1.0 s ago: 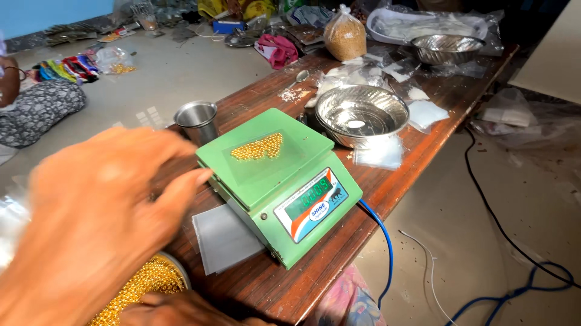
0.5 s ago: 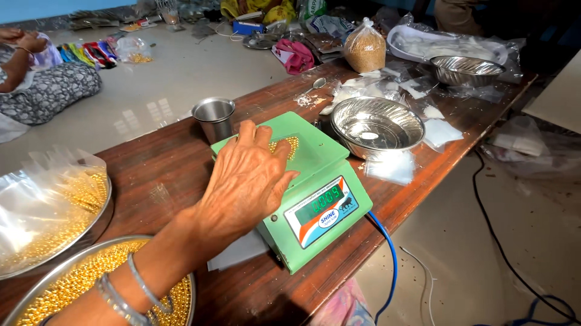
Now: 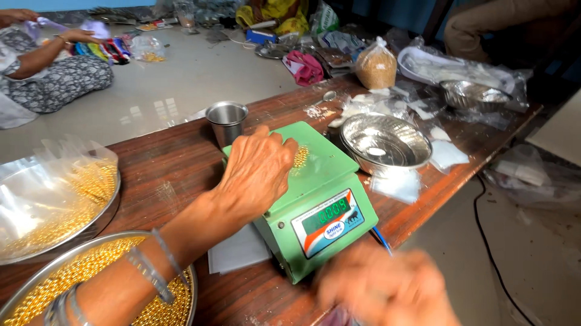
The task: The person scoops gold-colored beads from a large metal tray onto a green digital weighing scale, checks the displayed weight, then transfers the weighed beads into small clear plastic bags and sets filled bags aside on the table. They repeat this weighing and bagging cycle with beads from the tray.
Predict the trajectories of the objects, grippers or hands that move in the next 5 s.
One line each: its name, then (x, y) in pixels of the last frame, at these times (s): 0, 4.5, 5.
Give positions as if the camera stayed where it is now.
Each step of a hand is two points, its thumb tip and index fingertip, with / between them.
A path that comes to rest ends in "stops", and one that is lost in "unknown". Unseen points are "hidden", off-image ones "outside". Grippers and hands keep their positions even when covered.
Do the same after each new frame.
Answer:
small clear bag of gold beads: (297, 156) (304, 153) (307, 146)
left hand: (281, 165)/(279, 159) (256, 212)/(252, 192) (316, 177)/(301, 154)

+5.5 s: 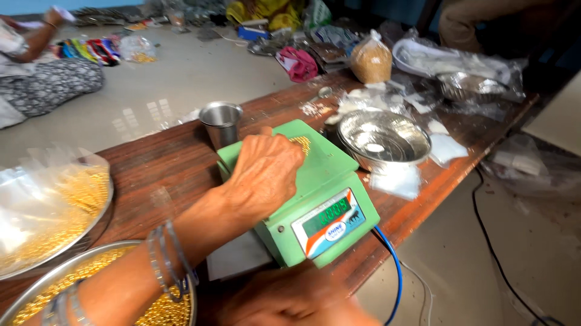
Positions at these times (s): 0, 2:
left hand: (287, 170)/(282, 164) (277, 151)/(263, 148)

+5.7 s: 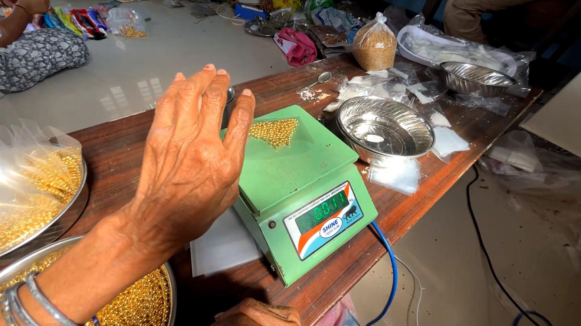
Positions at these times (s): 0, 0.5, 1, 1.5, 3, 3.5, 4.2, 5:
small clear bag of gold beads: (274, 132) (288, 135) (279, 134) (157, 274) (52, 213) (84, 103) (99, 173) hidden
left hand: (228, 149)/(243, 92) (262, 156)/(263, 131) (247, 134)/(249, 122) (144, 229)/(151, 246) outside (27, 188)/(28, 184) (77, 182)/(76, 173) outside

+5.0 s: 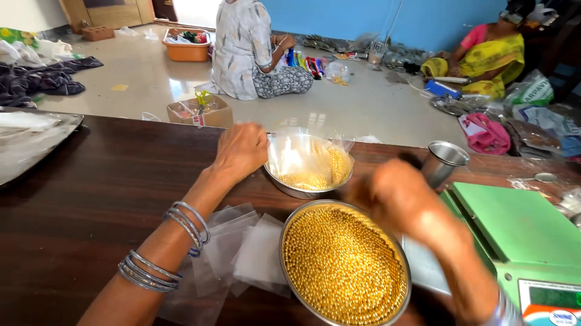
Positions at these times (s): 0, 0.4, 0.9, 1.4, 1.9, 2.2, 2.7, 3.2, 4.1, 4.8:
small clear bag of gold beads: hidden hidden hidden hidden (432, 255) (438, 258) (366, 258) (358, 302) hidden hidden
left hand: (268, 145)/(266, 146) (262, 175)/(264, 171) (278, 194)/(280, 191) (294, 225)/(295, 226) (346, 252)/(338, 245) (415, 252)/(399, 211) (343, 237)/(340, 245) (392, 269)/(377, 210) (336, 257)/(323, 264) (327, 264)/(330, 239)
right hand: (364, 202)/(360, 192) (342, 280)/(330, 254) (435, 287)/(425, 272) (431, 297)/(413, 266) (440, 264)/(449, 261) (467, 243)/(462, 239) (393, 259)/(379, 261) (361, 284)/(374, 280) (348, 297)/(347, 268) (344, 291)/(334, 263)

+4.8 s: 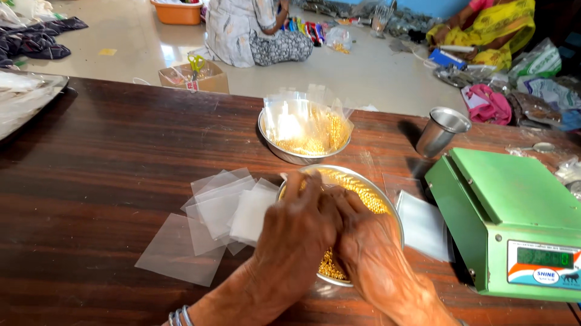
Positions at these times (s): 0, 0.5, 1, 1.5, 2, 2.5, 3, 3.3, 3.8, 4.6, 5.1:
small clear bag of gold beads: hidden (328, 204) (311, 187) (333, 221) (350, 215) (355, 224) (351, 215) (343, 213) (347, 209) (351, 216) (348, 215)
left hand: (320, 217)/(324, 192) (303, 210)/(307, 176) (283, 201)/(285, 176) (322, 206)/(328, 186) (337, 225)/(337, 203) (345, 231)/(336, 208) (332, 229)/(325, 205) (324, 226)/(331, 197) (331, 228)/(331, 205) (341, 234)/(323, 212) (343, 223)/(328, 210)
right hand: (337, 245)/(328, 218) (355, 242)/(345, 215) (329, 252)/(330, 199) (350, 215)/(343, 212) (376, 184)/(369, 180) (356, 208)/(349, 199) (377, 182)/(366, 183) (367, 204)/(355, 190) (344, 221)/(341, 207) (358, 208)/(343, 195) (359, 190)/(350, 189)

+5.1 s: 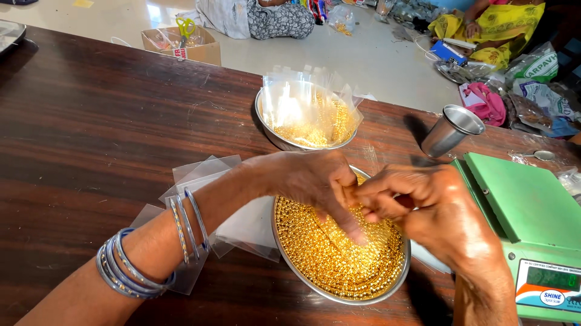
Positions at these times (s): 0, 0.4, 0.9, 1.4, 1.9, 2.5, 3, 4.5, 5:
small clear bag of gold beads: (360, 226) (356, 202) (381, 208) (387, 213) (438, 226) (568, 189) (566, 191) outside outside
left hand: (356, 238)/(335, 217) (354, 192)/(344, 190) (377, 198)/(363, 187) (387, 201)/(370, 187) (428, 206)/(429, 199) (515, 191)/(544, 184) (528, 210)/(539, 194) (548, 233)/(580, 190) (522, 211)/(560, 190)
right hand: (375, 200)/(363, 196) (393, 207)/(388, 171) (398, 198)/(400, 190) (417, 210)/(416, 195) (476, 228)/(479, 227) outside outside unknown

